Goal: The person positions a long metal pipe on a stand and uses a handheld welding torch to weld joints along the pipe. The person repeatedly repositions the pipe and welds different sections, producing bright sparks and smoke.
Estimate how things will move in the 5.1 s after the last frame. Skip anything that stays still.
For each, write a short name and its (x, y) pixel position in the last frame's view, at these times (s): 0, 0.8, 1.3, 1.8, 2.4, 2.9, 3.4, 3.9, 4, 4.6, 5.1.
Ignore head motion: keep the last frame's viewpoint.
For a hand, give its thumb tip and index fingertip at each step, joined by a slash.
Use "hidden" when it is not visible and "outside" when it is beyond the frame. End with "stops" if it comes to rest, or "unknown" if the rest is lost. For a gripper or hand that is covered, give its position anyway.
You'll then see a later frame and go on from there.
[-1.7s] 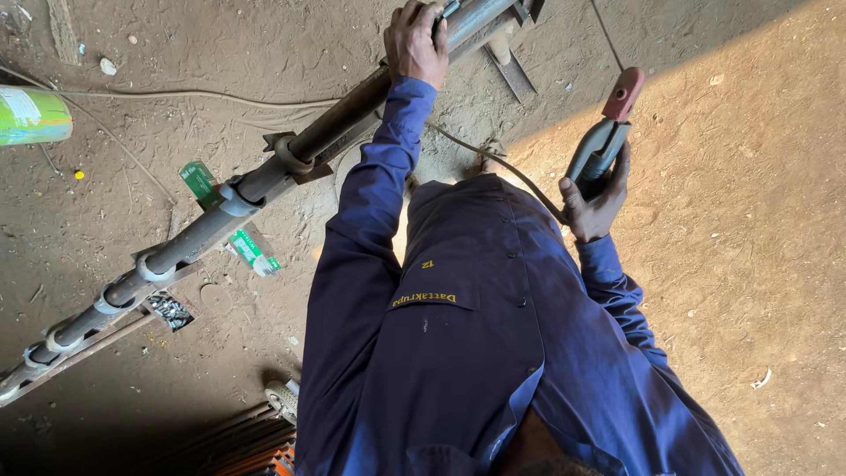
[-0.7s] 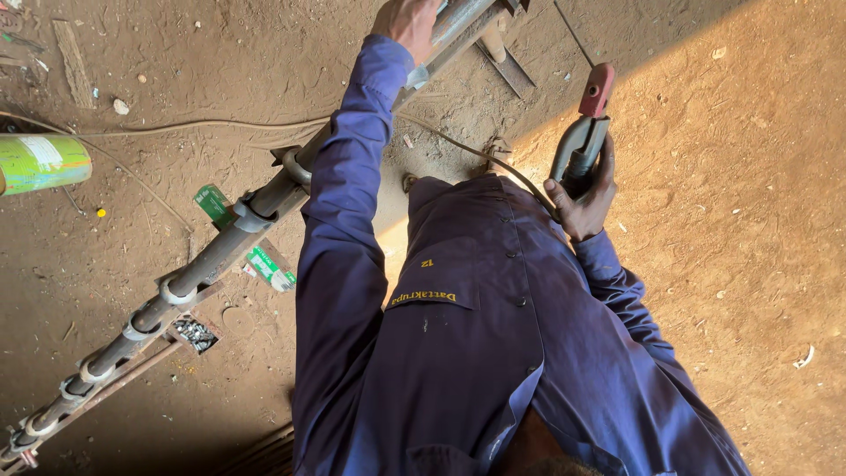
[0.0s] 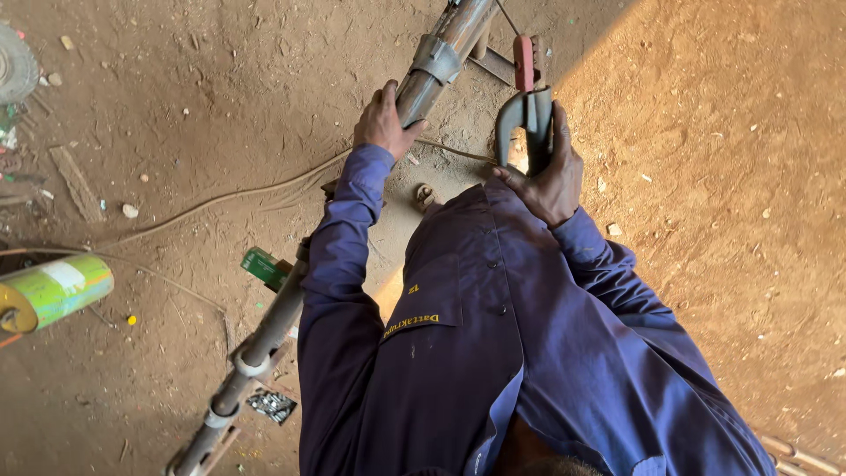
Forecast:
welding electrode holder with red tip: (530, 108) (494, 116) (489, 115) (499, 110) (501, 105) (502, 107) (495, 107) stops
left hand: (423, 125)/(387, 77) (435, 121)/(402, 82) (436, 119)/(405, 87) stops
right hand: (492, 172)/(561, 102) (456, 171)/(526, 113) (456, 168)/(522, 108) (459, 165)/(530, 105) (463, 161)/(531, 102) (465, 159)/(530, 103) (459, 160)/(524, 102) (458, 158)/(522, 97) stops

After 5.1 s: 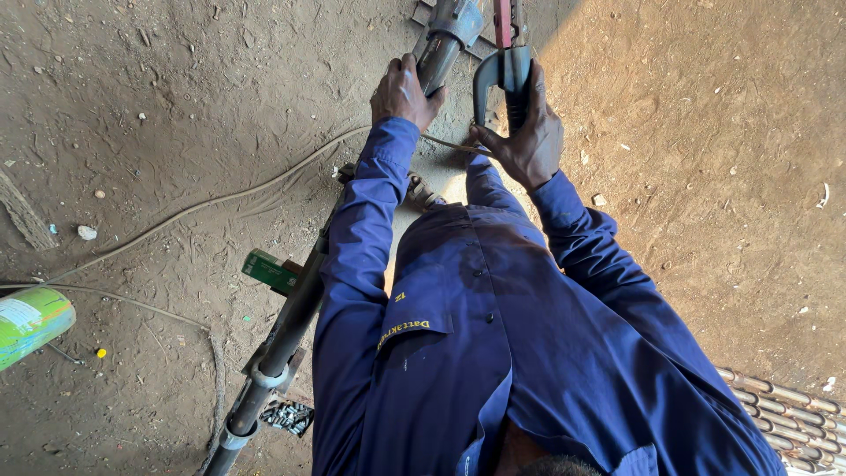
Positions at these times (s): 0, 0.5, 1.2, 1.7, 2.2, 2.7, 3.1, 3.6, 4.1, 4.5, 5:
welding electrode holder with red tip: (509, 67) (505, 66) (502, 67) (500, 67) (497, 69) (496, 70) (576, 90) (603, 88) (588, 75) (527, 118) (498, 165)
long metal pipe with collars: (305, 295) (304, 294) (303, 295) (302, 296) (299, 297) (297, 299) (297, 298) (333, 233) (328, 242) (324, 249) (317, 263)
left hand: (444, 91)/(407, 61) (442, 90)/(407, 62) (442, 90)/(407, 65) (441, 90)/(405, 66) (437, 94)/(403, 68) (434, 96)/(401, 69) (430, 93)/(398, 61) (458, 34)/outside unknown
right hand: (469, 130)/(538, 58) (468, 128)/(536, 58) (465, 129)/(533, 58) (462, 129)/(530, 58) (461, 131)/(527, 59) (463, 135)/(528, 63) (535, 145)/(596, 88) (572, 152)/(622, 83) (587, 134)/(603, 58) (551, 170)/(533, 97) (518, 218)/(504, 146)

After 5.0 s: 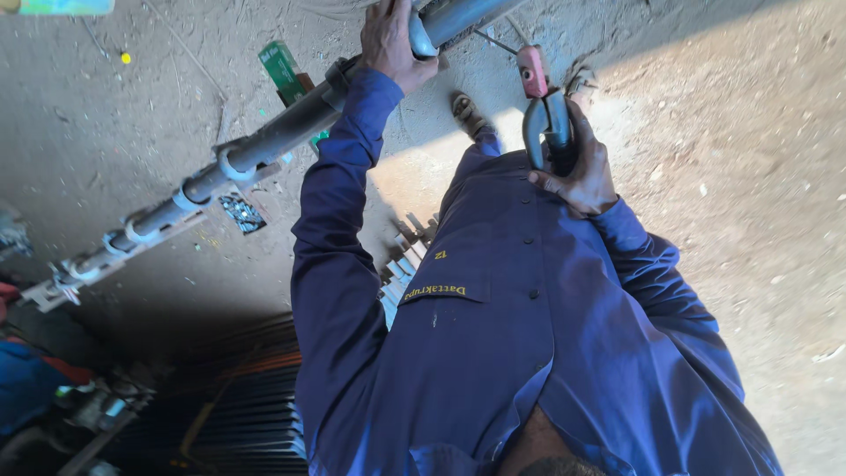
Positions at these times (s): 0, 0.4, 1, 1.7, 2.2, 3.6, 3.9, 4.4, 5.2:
welding electrode holder with red tip: (547, 114) (518, 121) (508, 120) (505, 115) (505, 112) (599, 114) (598, 113) (572, 41) (634, 26)
left hand: (430, 55)/outside (431, 58)/outside (434, 51)/outside (433, 46)/outside (432, 48)/outside (465, 22)/outside (465, 24)/outside (458, 14)/outside outside
right hand: (528, 177)/(568, 98) (497, 183)/(544, 107) (492, 185)/(538, 108) (487, 181)/(531, 104) (489, 178)/(531, 101) (548, 154)/(626, 117) (546, 154)/(626, 112) (537, 108)/(606, 33) (604, 95)/(657, 14)

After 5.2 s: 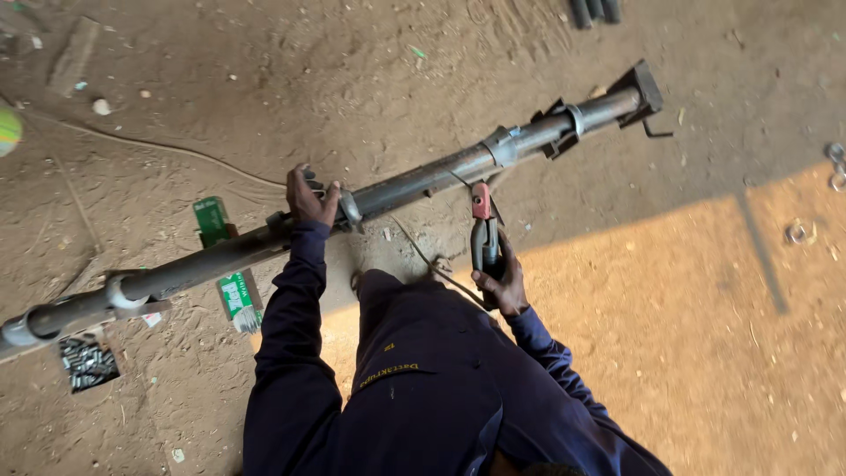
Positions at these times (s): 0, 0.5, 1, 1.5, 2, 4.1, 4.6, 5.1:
welding electrode holder with red tip: (485, 234) (468, 229) (448, 257) (433, 269) (442, 219) (423, 148) stops
long metal pipe with collars: (258, 243) (224, 255) (222, 255) (221, 255) (224, 260) hidden hidden hidden
left hand: (336, 180)/(308, 164) (308, 174)/(282, 157) (290, 192)/(270, 178) (292, 197)/(275, 188) (288, 204)/(267, 193) unknown
right hand: (472, 274)/(498, 230) (453, 272)/(482, 224) (429, 299)/(466, 251) (411, 319)/(452, 262) (438, 276)/(460, 204) (445, 157)/(419, 146) stops

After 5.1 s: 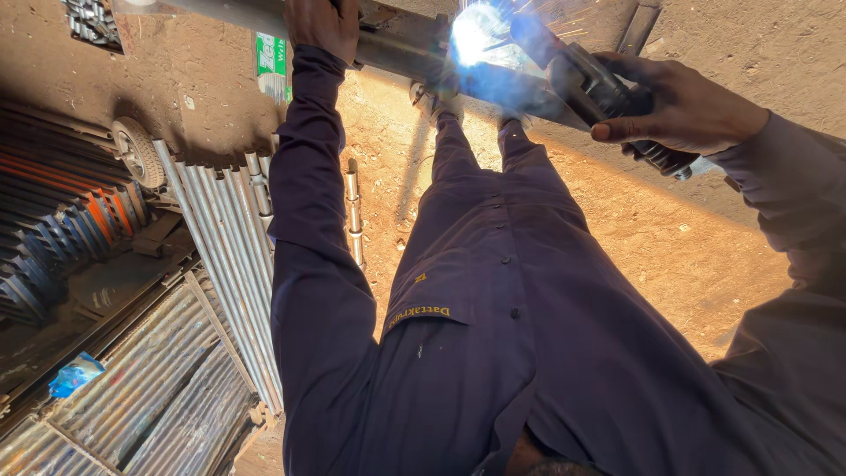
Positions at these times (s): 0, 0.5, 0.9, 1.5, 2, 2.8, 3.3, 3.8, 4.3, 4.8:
welding electrode holder with red tip: (590, 83) (638, 95) (532, 179) (472, 196) (473, 183) stops
right hand: (595, 142)/(587, 66) (604, 186)/(668, 69) (480, 220)/(562, 181) (418, 222)/(500, 204) (419, 214)/(500, 194) (416, 215)/(500, 192) (417, 215)/(501, 191) (417, 213)/(500, 189) (420, 212)/(500, 186) (419, 212)/(504, 183)

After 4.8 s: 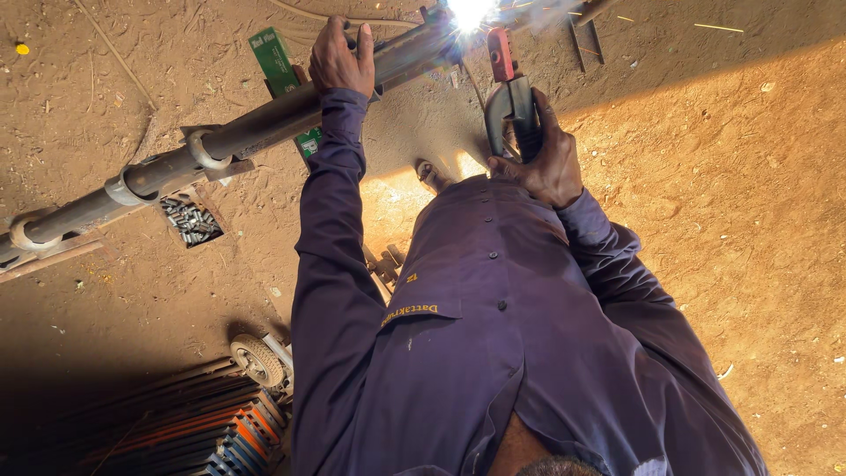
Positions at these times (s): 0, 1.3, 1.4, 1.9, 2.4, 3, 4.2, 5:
welding electrode holder with red tip: (513, 100) (534, 154) (518, 141) (454, 130) (424, 149) (442, 166) (547, 135) (519, 124)
long metal pipe with collars: (293, 112) (343, 79) stops
right hand: (490, 164)/(540, 85) (512, 208)/(556, 142) (505, 198)/(539, 126) (465, 183)/(466, 113) (420, 200)/(436, 131) (423, 213)/(460, 156) (520, 187)/(570, 123) (490, 181)/(545, 116)

